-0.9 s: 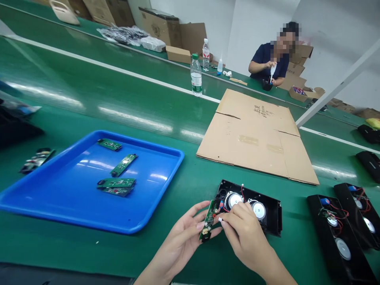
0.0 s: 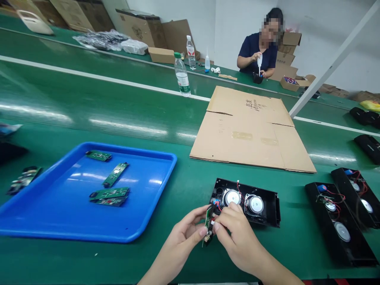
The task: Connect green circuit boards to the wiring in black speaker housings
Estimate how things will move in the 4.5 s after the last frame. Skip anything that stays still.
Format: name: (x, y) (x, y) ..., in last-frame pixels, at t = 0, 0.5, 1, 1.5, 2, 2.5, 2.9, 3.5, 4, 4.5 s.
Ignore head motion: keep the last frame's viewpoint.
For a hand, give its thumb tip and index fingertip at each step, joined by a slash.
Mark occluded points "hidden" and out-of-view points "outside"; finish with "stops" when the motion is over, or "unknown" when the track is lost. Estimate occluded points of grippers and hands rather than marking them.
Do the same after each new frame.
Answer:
green circuit board: (208, 225) (210, 230) (213, 233) (205, 227) (226, 218) (234, 197) (235, 200) (236, 199) (232, 203) (228, 204)
left hand: (208, 225)/(211, 205) (212, 237)/(220, 215) (210, 238)/(222, 216) (206, 232)/(211, 214) (230, 221)/(229, 210) (235, 204)/(238, 194) (236, 205)/(241, 194) (236, 205)/(245, 197) (235, 206)/(246, 200) (233, 208)/(230, 201)
right hand: (216, 222)/(218, 240) (215, 228)/(216, 250) (219, 228)/(220, 246) (234, 212)/(222, 216) (246, 206)/(241, 209) (245, 201)/(240, 207) (243, 202)/(241, 208) (242, 203)/(239, 208) (240, 204)/(236, 202) (245, 191)/(242, 190)

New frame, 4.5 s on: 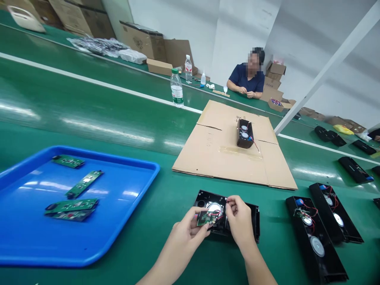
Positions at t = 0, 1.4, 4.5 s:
green circuit board: (207, 219) (207, 219) (303, 215)
black speaker housing: (226, 215) (226, 215) (342, 245)
black speaker housing: (245, 133) (245, 133) (234, 217)
left hand: (211, 222)/(210, 216) (216, 219)/(215, 212) (210, 212)/(226, 193)
right hand: (227, 205)/(224, 204) (225, 219)/(220, 226) (319, 226)/(317, 209)

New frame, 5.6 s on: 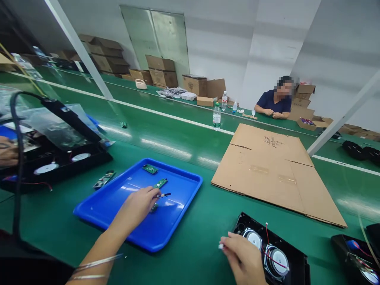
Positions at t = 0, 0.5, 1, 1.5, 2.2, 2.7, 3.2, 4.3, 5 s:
green circuit board: (161, 196) (234, 248) (238, 246) (240, 250) (237, 240) (240, 246) (243, 244) (244, 261) (236, 274)
left hand: (159, 197)/(163, 200) (233, 250)/(236, 230) (238, 249)/(243, 228) (240, 257)/(248, 246) (231, 252)/(239, 236) (236, 254)/(248, 245) (237, 253)/(253, 238) (249, 277)/(253, 256) (241, 269)/(239, 268)
right hand: (226, 248)/(217, 245) (250, 244)/(245, 246) (249, 247)/(243, 251) (249, 245)/(242, 247) (249, 243)/(244, 258) (247, 244)/(250, 266) (244, 244)/(250, 262) (255, 259)/(251, 265) (283, 268)/(283, 258)

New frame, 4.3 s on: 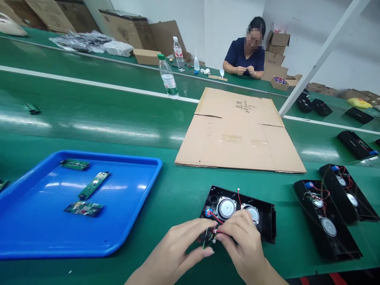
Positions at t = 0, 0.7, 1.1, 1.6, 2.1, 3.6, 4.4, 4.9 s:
green circuit board: (209, 237) (203, 249) (228, 213) (229, 211) (229, 215) (230, 213) (229, 220) (227, 222)
left hand: (213, 250)/(220, 228) (205, 245)/(208, 240) (227, 217)/(231, 206) (229, 217)/(233, 205) (230, 223)/(235, 210) (229, 220)/(231, 212) (228, 224)/(237, 216) (227, 226)/(238, 218)
right hand: (220, 232)/(216, 238) (254, 221)/(254, 214) (246, 213)/(239, 217) (241, 215)/(236, 219) (239, 215)/(233, 218) (243, 220)/(237, 222) (238, 218)/(236, 224) (238, 216)/(232, 210)

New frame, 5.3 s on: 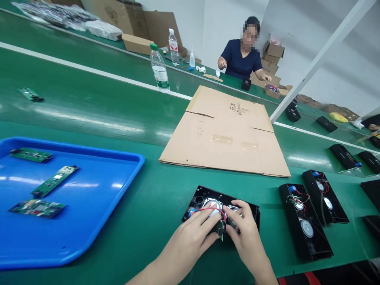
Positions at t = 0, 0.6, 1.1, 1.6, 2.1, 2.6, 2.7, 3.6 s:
green circuit board: (221, 226) (231, 226) (233, 225) (234, 224) (230, 227) (228, 226) (228, 226) (227, 222)
left hand: (213, 228)/(224, 219) (227, 229)/(220, 235) (230, 228)/(223, 236) (230, 229)/(223, 237) (227, 230)/(217, 240) (227, 229)/(219, 237) (228, 228)/(219, 238) (224, 225)/(216, 236)
right hand: (232, 221)/(223, 211) (244, 228)/(238, 228) (243, 224)/(240, 226) (243, 223)/(239, 227) (242, 229)/(243, 226) (239, 231)/(235, 229) (238, 229)/(234, 229) (238, 224)/(231, 226)

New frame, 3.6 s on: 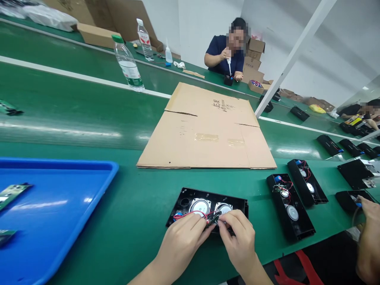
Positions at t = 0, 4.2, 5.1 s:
green circuit board: (213, 219) (281, 192) (281, 192)
green circuit board: (11, 195) (83, 159) (156, 141)
left hand: (210, 223)/(203, 235) (109, 165)/(113, 152) (162, 148)/(159, 138)
right hand: (224, 219)/(217, 222) (217, 188)/(220, 176) (224, 152)/(224, 151)

